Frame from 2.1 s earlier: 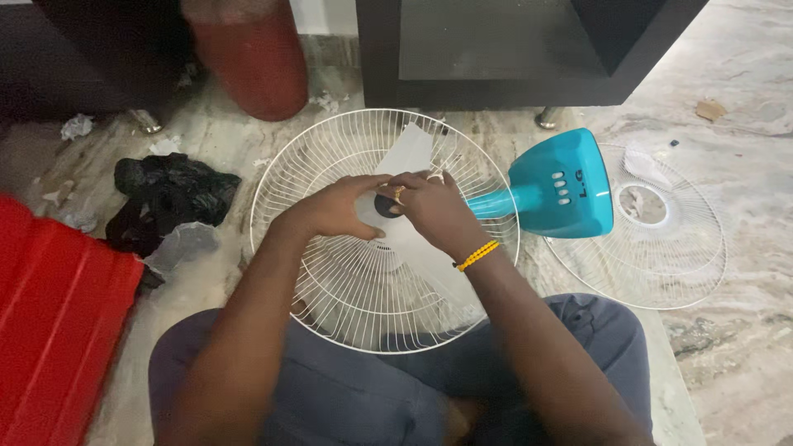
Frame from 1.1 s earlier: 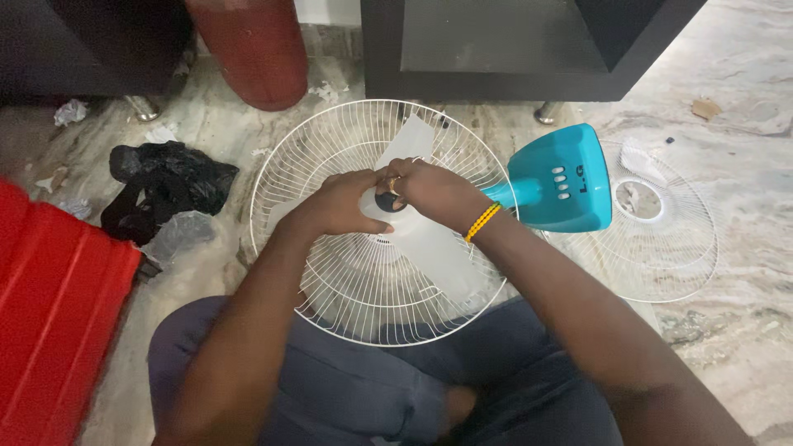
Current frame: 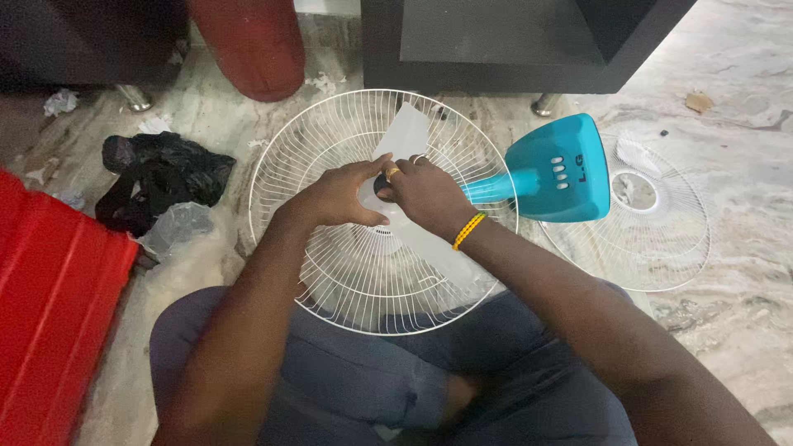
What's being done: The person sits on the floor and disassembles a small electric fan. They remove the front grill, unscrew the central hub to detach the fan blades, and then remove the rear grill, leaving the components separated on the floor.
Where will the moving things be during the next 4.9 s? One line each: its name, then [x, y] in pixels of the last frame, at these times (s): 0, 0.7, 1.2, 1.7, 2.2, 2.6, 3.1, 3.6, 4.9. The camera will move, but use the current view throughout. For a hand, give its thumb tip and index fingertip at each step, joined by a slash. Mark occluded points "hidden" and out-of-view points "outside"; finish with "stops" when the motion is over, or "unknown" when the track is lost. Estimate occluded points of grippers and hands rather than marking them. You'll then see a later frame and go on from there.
teal table fan with white rear grill: [472, 192] [472, 193] [473, 193] [472, 190] [476, 194] [473, 196] [474, 196] [477, 182] [464, 160]
left hand: [380, 230]/[387, 155] [385, 232]/[383, 147] [380, 233]/[385, 152] [378, 234]/[379, 144] [380, 235]/[384, 139] [379, 233]/[384, 144] [381, 237]/[386, 141] [378, 235]/[380, 152] [389, 231]/[382, 160]
right hand: [381, 195]/[392, 174] [372, 177]/[401, 188] [371, 186]/[403, 181] [378, 202]/[388, 168] [377, 202]/[391, 179] [372, 181]/[402, 190] [413, 202]/[416, 179] [408, 213]/[401, 183] [412, 201]/[416, 173]

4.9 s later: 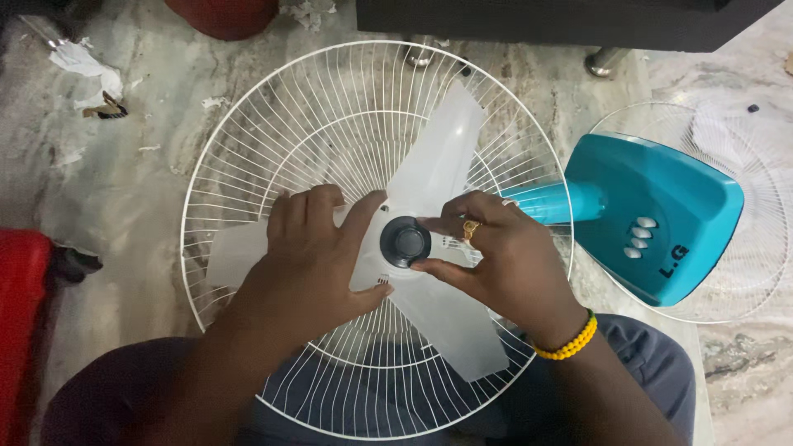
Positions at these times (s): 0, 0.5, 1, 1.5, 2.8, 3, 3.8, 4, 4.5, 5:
teal table fan with white rear grill: [508, 209] [517, 219] [528, 242] [525, 251] [525, 259] [527, 261] [530, 265] [529, 262] stops
black round hub cap: [405, 242] [404, 250] [394, 235] [390, 231] [390, 237] [389, 239] [389, 239] [390, 236] [390, 254] [392, 242]
left hand: [384, 299]/[380, 193] [378, 302]/[379, 194] [392, 299]/[379, 192] [397, 289]/[369, 191] [394, 301]/[374, 210] [394, 299]/[374, 207] [394, 302]/[376, 209] [394, 300]/[372, 206] stops
right hand: [421, 268]/[430, 225] [413, 290]/[408, 216] [405, 258]/[380, 220] [398, 248]/[388, 215] [396, 244]/[391, 220] [384, 248]/[397, 222] [401, 243]/[389, 230] [386, 245]/[398, 220] [399, 265]/[388, 230] [385, 250]/[412, 225]

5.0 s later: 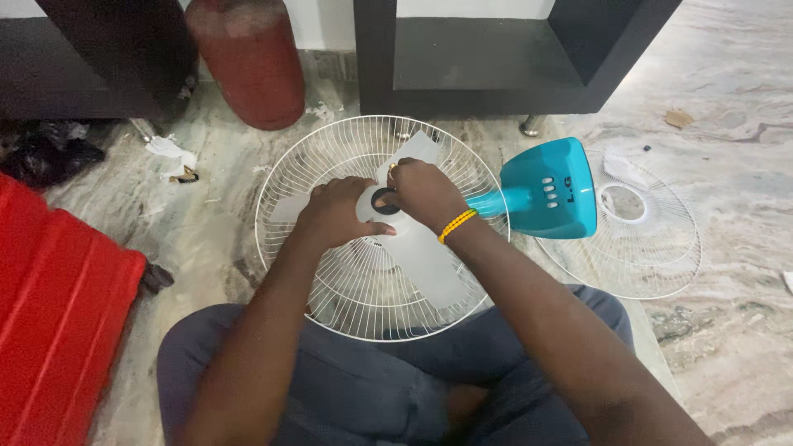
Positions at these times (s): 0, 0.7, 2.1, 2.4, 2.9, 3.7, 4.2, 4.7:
right hand: [381, 204]/[396, 191] [388, 208]/[384, 191] [374, 202]/[374, 178] [396, 188]/[376, 154] [402, 204]/[383, 191] [392, 204]/[389, 193] [397, 199]/[388, 187] [385, 191]/[401, 178]

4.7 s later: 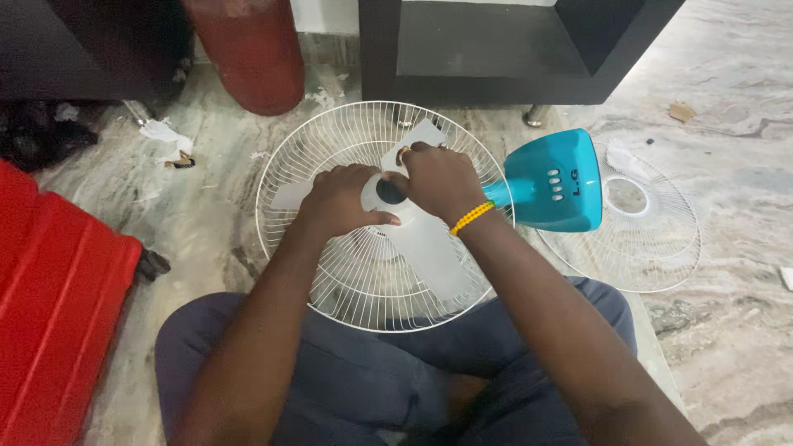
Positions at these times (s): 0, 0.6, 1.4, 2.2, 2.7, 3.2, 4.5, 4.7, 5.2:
black round hub cap: [392, 190] [393, 190] [389, 189] [390, 190] [389, 190] [391, 189] [393, 188] [392, 186] [427, 164]
right hand: [388, 181]/[404, 167] [386, 189]/[404, 171] [389, 200]/[385, 171] [401, 193]/[394, 179] [386, 205]/[381, 175] [392, 205]/[400, 178] [388, 205]/[392, 163] [396, 208]/[386, 177] [417, 185]/[424, 158]

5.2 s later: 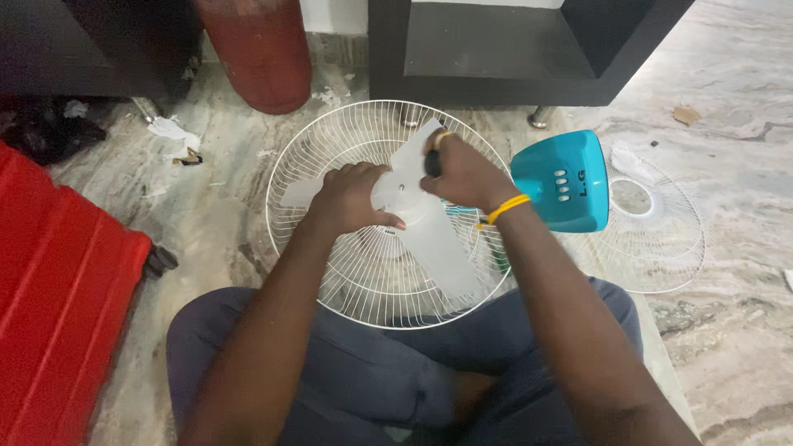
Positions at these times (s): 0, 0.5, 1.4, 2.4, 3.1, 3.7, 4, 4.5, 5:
teal table fan with white rear grill: [483, 198] [478, 197] [426, 158] stops
black round hub cap: [434, 164] [470, 208] hidden [516, 213] [501, 221] [488, 233] [490, 226] [500, 233] [512, 235]
translucent three-blade fan propeller: [400, 193] [401, 192] [355, 149] [362, 144] stops
left hand: [401, 234]/[384, 169] [404, 229]/[387, 169] [364, 181]/[335, 127] [515, 236]/[511, 202] [499, 223]/[495, 223] [488, 228]/[480, 240] [492, 225]/[487, 222] [499, 229]/[493, 235] [524, 208]/[517, 196]
right hand: [424, 184]/[431, 158] [465, 216]/[466, 197] [415, 180]/[418, 165] [511, 225]/[504, 204] [502, 221]/[497, 211] [491, 249]/[479, 234] [498, 236]/[495, 219] [512, 227]/[503, 224] [514, 196]/[507, 199]

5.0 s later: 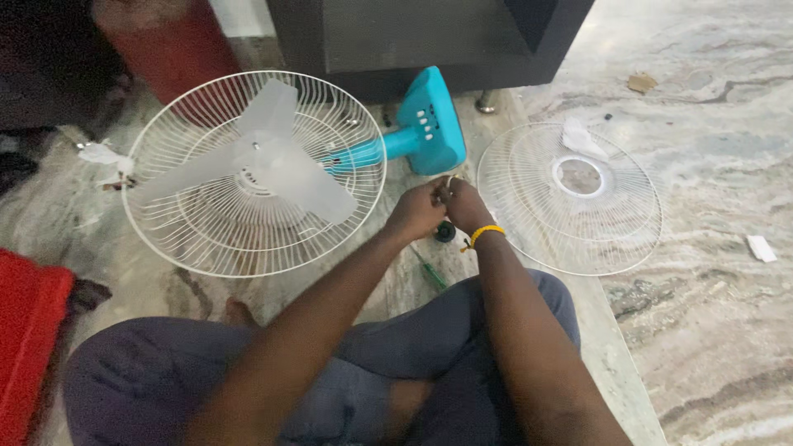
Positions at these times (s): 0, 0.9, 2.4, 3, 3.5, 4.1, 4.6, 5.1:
translucent three-blade fan propeller: [260, 151] [260, 151] [274, 151] [274, 149] [261, 135] [254, 108] [275, 156] [286, 156]
left hand: [448, 201]/[442, 189] [207, 193]/[185, 172] [239, 158]/[247, 162] [262, 149]/[275, 145] [243, 136]/[253, 131] [202, 139]/[211, 127] [241, 155]/[257, 143] [247, 159]/[261, 148]
right hand: [439, 189]/[435, 193] [382, 196]/[391, 171] [309, 153]/[321, 152] [288, 148]/[287, 142] [274, 133]/[272, 121] [292, 137]/[295, 90] [296, 188]/[286, 188] [361, 156]/[324, 136]

